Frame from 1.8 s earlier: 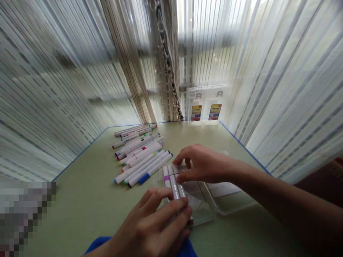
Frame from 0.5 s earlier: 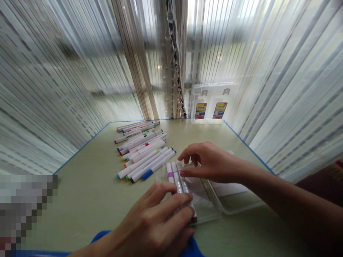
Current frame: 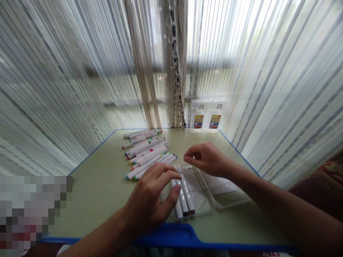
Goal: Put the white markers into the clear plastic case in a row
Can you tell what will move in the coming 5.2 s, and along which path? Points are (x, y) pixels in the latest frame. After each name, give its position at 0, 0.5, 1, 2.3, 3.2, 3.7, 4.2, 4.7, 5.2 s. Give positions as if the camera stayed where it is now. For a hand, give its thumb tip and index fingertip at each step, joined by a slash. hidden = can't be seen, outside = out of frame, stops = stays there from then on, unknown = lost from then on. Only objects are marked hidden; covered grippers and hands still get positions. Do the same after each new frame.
white marker with green band: hidden hidden hidden hidden hidden (150, 135) (167, 136) (182, 135) (185, 140)
left hand: (176, 187)/(183, 183) (172, 131)/(172, 135) (165, 141)/(165, 145) (145, 144)/(145, 145) (140, 144)/(143, 142) (153, 137)/(156, 133) (173, 139)/(174, 138) (181, 146)/(186, 146) (174, 137)/(178, 135)
right hand: (185, 160)/(185, 162) (191, 152)/(191, 157) (192, 149)/(194, 156) (191, 152)/(192, 157) (191, 153)/(193, 157) (192, 151)/(194, 155) (172, 134)/(178, 140) (181, 138)/(180, 144) (182, 138)/(181, 141)

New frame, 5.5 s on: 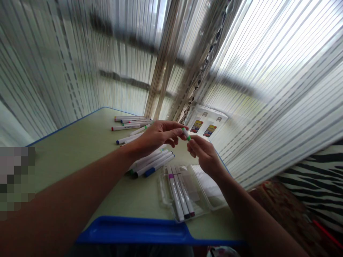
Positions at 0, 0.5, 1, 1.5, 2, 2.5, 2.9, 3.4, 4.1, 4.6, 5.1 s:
white marker with green band: (191, 141) (199, 149) (199, 152) (191, 143) (194, 136) (194, 138) stops
left hand: (184, 133)/(188, 131) (196, 152)/(205, 146) (196, 156)/(203, 150) (182, 138)/(185, 135) (179, 139)/(184, 132) (181, 142)/(184, 135) (181, 138)/(183, 140) (181, 138)/(182, 140) (180, 140)/(182, 133) (181, 134)/(179, 135) (181, 141)/(178, 137)
right hand: (190, 140)/(187, 147) (198, 145)/(197, 158) (198, 147)/(197, 160) (190, 143)/(189, 150) (198, 137)/(200, 136) (198, 138)/(201, 138) (198, 139)/(200, 139) (196, 139)/(200, 140) (197, 137)/(198, 138) (197, 136)/(197, 138) (194, 138)/(193, 139)

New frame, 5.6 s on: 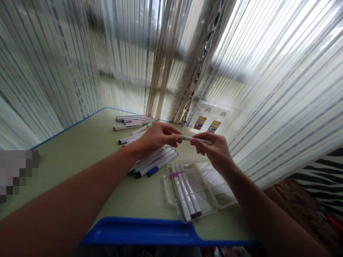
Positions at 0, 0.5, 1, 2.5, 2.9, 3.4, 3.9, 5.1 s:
white marker with green band: (193, 139) (193, 145) (189, 137) (196, 129) (194, 130) (188, 133) (189, 142) (189, 138)
left hand: (187, 141)/(183, 139) (188, 146)/(189, 144) (180, 132)/(181, 132) (181, 128)/(185, 127) (181, 131)/(183, 130) (183, 135)/(181, 135) (188, 145)/(186, 144) (180, 135)/(184, 136)
right hand: (190, 142)/(192, 140) (184, 146)/(187, 147) (192, 139)/(190, 139) (208, 128)/(204, 128) (205, 129)/(204, 130) (199, 134)/(200, 135) (188, 144)/(190, 143) (194, 139)/(191, 138)

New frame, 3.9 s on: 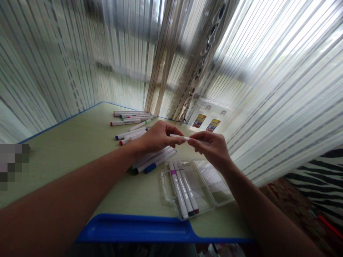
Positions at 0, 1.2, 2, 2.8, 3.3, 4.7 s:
white marker with green band: (189, 139) (188, 135) (186, 128) (194, 128) (196, 129) (188, 133)
left hand: (187, 142)/(185, 141) (180, 132)/(183, 133) (173, 123)/(178, 126) (182, 127)/(184, 125) (185, 134)/(189, 126) (182, 135)/(180, 133)
right hand: (187, 142)/(190, 141) (193, 136)/(190, 135) (204, 131)/(197, 129) (208, 127)/(203, 127) (209, 127)/(205, 127) (194, 134)/(192, 133)

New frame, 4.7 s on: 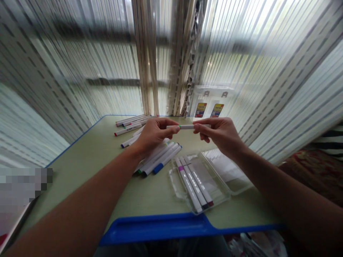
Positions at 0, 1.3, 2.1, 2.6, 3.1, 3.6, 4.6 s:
white marker with green band: (188, 126) (188, 132) (184, 121) (183, 121) (189, 118) (191, 120) (189, 122)
left hand: (182, 129)/(180, 128) (189, 133)/(187, 133) (175, 119)/(178, 122) (174, 117)/(177, 121) (173, 116)/(180, 116) (175, 120)/(182, 119) (177, 124)/(180, 123)
right hand: (193, 126)/(192, 125) (187, 135)/(191, 135) (202, 119)/(194, 118) (200, 119)/(196, 118) (206, 115)/(201, 116) (206, 118)/(202, 118) (204, 118)/(200, 118)

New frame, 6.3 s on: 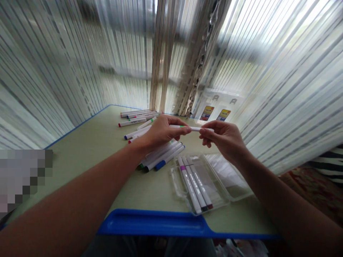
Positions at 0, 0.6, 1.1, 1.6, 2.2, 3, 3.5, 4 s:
white marker with green band: (191, 128) (197, 134) (189, 126) (189, 123) (193, 121) (201, 118) (203, 122) (199, 123)
left hand: (193, 131)/(190, 133) (199, 139)/(199, 138) (191, 127)/(189, 128) (186, 119)/(184, 122) (184, 116)/(183, 119) (186, 119)/(191, 115) (190, 126)/(193, 121) (187, 124)/(187, 123)
right hand: (200, 131)/(201, 130) (194, 137)/(198, 136) (202, 129)/(198, 126) (208, 127)/(198, 122) (212, 120)/(202, 120) (217, 116)/(212, 119) (215, 117)/(211, 120) (211, 119)/(208, 123)

